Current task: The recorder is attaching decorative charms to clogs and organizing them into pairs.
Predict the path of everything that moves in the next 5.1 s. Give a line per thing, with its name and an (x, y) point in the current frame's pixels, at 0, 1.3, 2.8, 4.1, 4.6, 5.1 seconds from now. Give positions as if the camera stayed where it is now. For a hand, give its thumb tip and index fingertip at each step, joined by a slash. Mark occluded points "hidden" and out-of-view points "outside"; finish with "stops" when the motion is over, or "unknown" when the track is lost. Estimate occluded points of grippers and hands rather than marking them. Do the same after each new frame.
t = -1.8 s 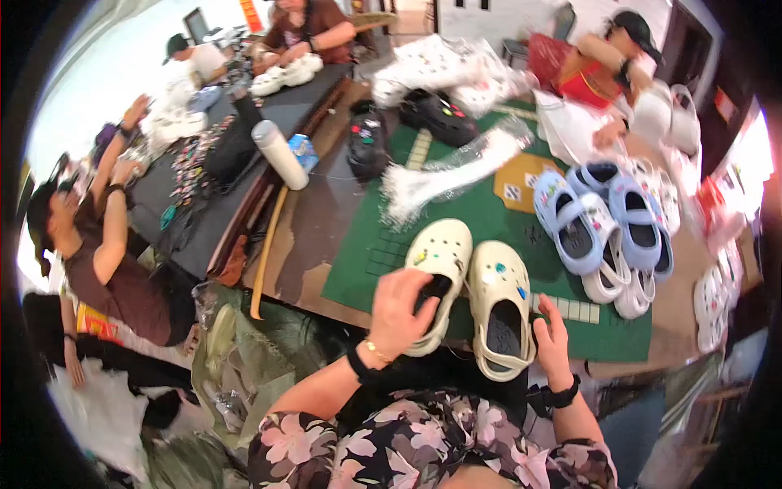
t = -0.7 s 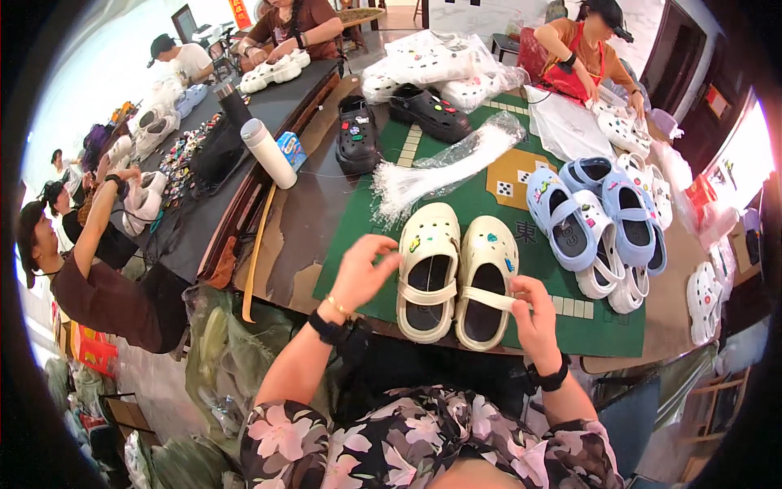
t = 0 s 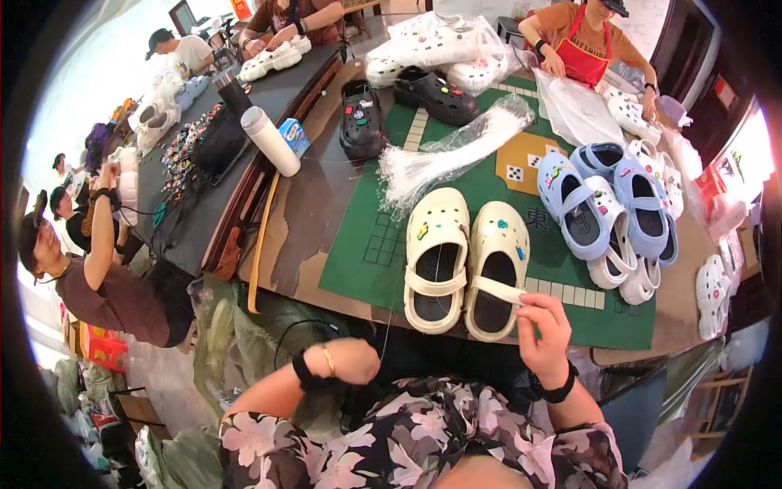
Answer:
beige clog with charms: (436, 257) (441, 247) (440, 231) (444, 235) stops
beige clog with charms: (497, 269) (503, 267) (504, 259) (510, 251) stops
thin plastic tag tie: (385, 336) (423, 282) (508, 280) (482, 262) (481, 265) (479, 268)
left hand: (365, 376)/(362, 374) (426, 268)/(431, 261) (513, 273)/(510, 269) (465, 263)/(471, 265) (464, 260)/(472, 270) (464, 263)/(471, 272)
right hand: (522, 318)/(520, 312) (432, 294)/(419, 302) (488, 326)/(484, 315) (494, 274)/(498, 266) (491, 274)/(494, 268) (490, 274)/(491, 269)

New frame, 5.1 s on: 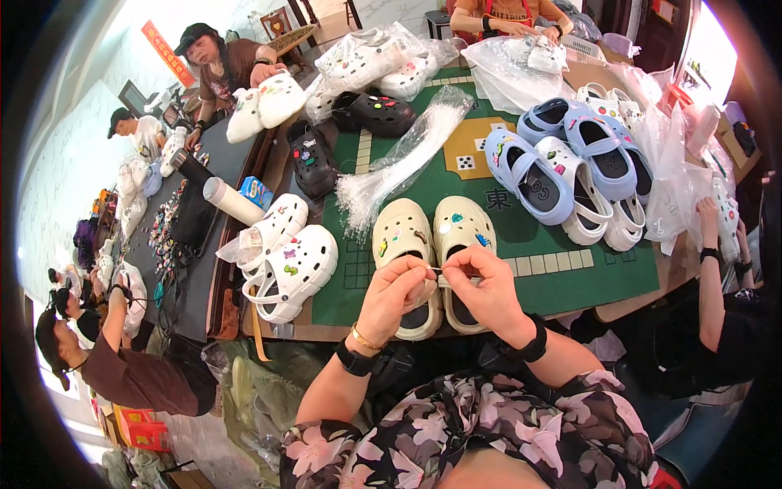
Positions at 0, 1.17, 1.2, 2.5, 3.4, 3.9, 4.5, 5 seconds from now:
beige clog with charms: (403, 244) (403, 250) (403, 250) (404, 249) (400, 243) (416, 233) (412, 231) (406, 246)
beige clog with charms: (466, 241) (465, 244) (466, 244) (466, 243) (468, 241) (480, 252) (470, 250) (473, 257)
thin plastic tag tie: (436, 269) (438, 282) (437, 282) (431, 282) (435, 278) (425, 266) (414, 273) hidden
left hand: (420, 269)/(430, 275) (430, 284)/(428, 292) (429, 284)/(426, 292) (425, 289)/(421, 293) (428, 294)/(431, 281) (427, 289)/(433, 272) (416, 293)/(420, 274) (409, 318)/(408, 307)
right hand: (449, 271)/(449, 267) (441, 277)/(441, 275) (441, 277)/(441, 275) (435, 287)/(436, 286) (437, 287)/(433, 278) (422, 288)/(428, 284) (410, 287)/(414, 283) (410, 310)/(413, 304)

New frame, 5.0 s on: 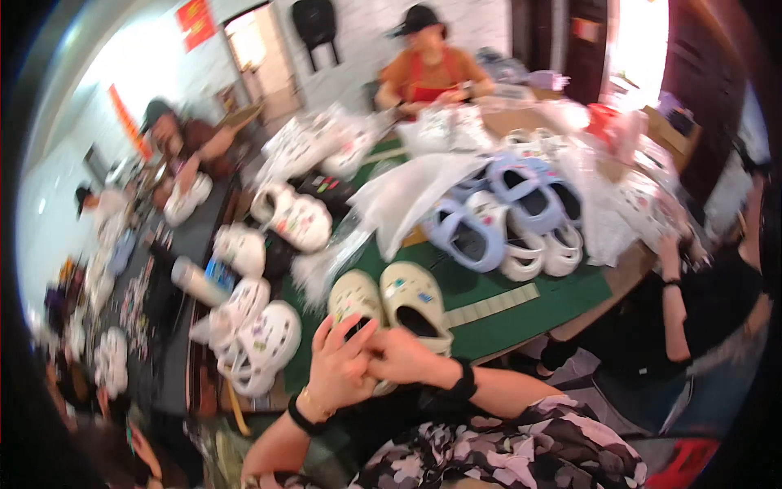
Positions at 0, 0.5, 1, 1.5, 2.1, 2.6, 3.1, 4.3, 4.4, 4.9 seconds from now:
beige clog with charms: (356, 308) (372, 325) (390, 324) (373, 328) (414, 188) (511, 156) (493, 165) (508, 165) stops
beige clog with charms: (415, 308) (410, 309) (424, 301) (411, 299) (483, 122) (549, 147) (545, 152) stops
white clog with charms: (242, 308) (242, 308) (243, 307) (240, 336) (273, 321) (356, 313) (357, 319) (349, 325) (349, 326) (354, 329)
white clog with charms: (263, 346) (263, 346) (280, 340) (278, 362) (323, 364) (406, 336) (407, 329) stops
clear plastic bag: (216, 326) (216, 326) (223, 326) (234, 336) (257, 355) (346, 334) (349, 341) (338, 370) (339, 368) (612, 75)
left hand: (368, 368)/(365, 359) (248, 363)/(221, 341) (251, 343)/(240, 329) (255, 369)/(248, 364) (294, 380)/(277, 367) (388, 354)/(356, 347) (359, 357)/(329, 328) (335, 378)/(311, 357) (356, 395)/(300, 367) (366, 374)/(333, 355)
right hand: (368, 362)/(370, 357) (442, 337)/(443, 339) (415, 365)/(420, 329) (393, 348)/(408, 343) (494, 195)/(500, 186) (549, 163)/(556, 157) (512, 166)/(504, 136) (349, 347)/(351, 339) (354, 321)/(359, 318) (643, 109)/(640, 104)

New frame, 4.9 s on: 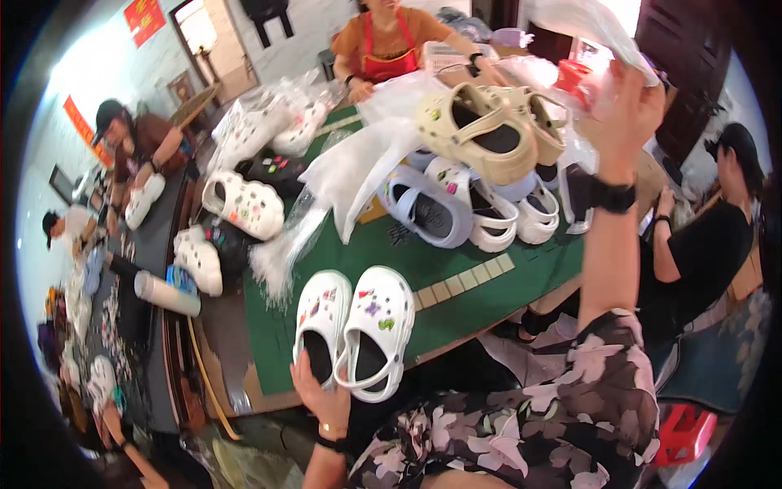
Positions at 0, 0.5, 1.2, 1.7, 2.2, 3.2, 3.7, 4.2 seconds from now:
white clog with charms: (376, 330) (376, 330) (363, 294) (372, 293) stops
clear plastic bag: (593, 31) (576, 192) stops
thin plastic tag tie: hidden hidden hidden hidden (272, 300) (225, 319) (323, 400) (381, 362)
left hand: (342, 370)/(303, 354) (324, 419)/(337, 405) (341, 347)/(316, 323) (273, 303)/(261, 295) (275, 300)/(272, 301) (198, 330)/(205, 332) (321, 405)/(314, 407) (300, 340)/(297, 332)
right hand: (630, 69)/(626, 64) (552, 219)/(549, 203) (405, 316)/(390, 289) (395, 320)/(391, 294) (405, 318)/(393, 292) (422, 298)/(404, 277) (359, 413)/(319, 385) (391, 362)/(394, 375)

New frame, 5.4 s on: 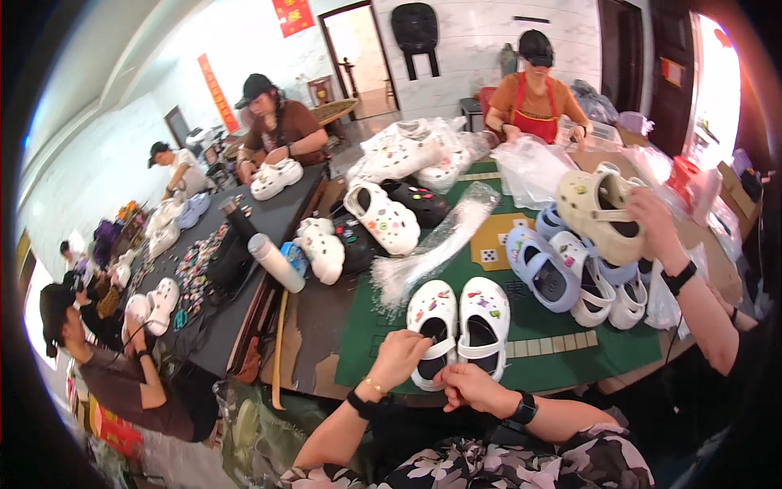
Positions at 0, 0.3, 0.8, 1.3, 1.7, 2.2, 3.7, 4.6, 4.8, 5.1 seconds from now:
thin plastic tag tie: (442, 355) (435, 358) (471, 331) (471, 350) (476, 334) (467, 351) (460, 321) (467, 318) (465, 320) (464, 324)
left hand: (427, 344)/(427, 344) (434, 344)/(437, 345) (460, 337)/(463, 333) (468, 351)/(464, 351) (474, 335)/(470, 337) (465, 346)/(459, 345) (442, 319)/(450, 328) (465, 327)/(459, 323) (462, 332)/(457, 328) (454, 328)/(454, 327)
right hand: (442, 376)/(434, 383) (432, 366)/(424, 373) (519, 386)/(515, 380) (467, 413)/(458, 403) (471, 395)/(467, 383) (473, 366)/(474, 356) (473, 321)/(472, 320) (476, 317)/(475, 316) (472, 321)/(471, 322) (473, 327)/(475, 329)

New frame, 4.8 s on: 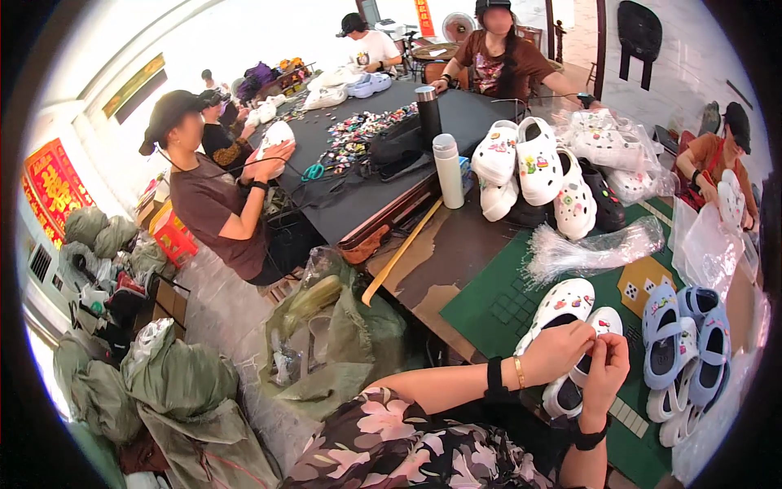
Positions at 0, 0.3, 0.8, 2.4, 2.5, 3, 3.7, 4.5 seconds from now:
white clog with charms: (557, 314) (557, 314) (557, 314) (557, 314) (557, 314) (557, 314) (554, 329) (559, 366)
white clog with charms: (586, 357) (586, 357) (586, 357) (586, 357) (586, 357) (586, 357) (589, 359) (600, 380)
thin plastic tag tie: (596, 336) (592, 339) (581, 339) (594, 345) (589, 349) hidden hidden hidden
left hand: (588, 345)/(587, 339) (585, 337)/(584, 336) (574, 334)/(576, 337) (575, 363)/(584, 351) (570, 370)/(576, 359) (531, 295)/(528, 283) (491, 336)/(484, 314) (493, 338)/(488, 319)
right hand: (599, 342)/(598, 342) (597, 347)/(596, 350) (582, 349)/(585, 343) (578, 356)/(579, 355) (572, 361)/(571, 353) (608, 376)/(624, 360) (545, 391)/(585, 357) (591, 355)/(604, 340)

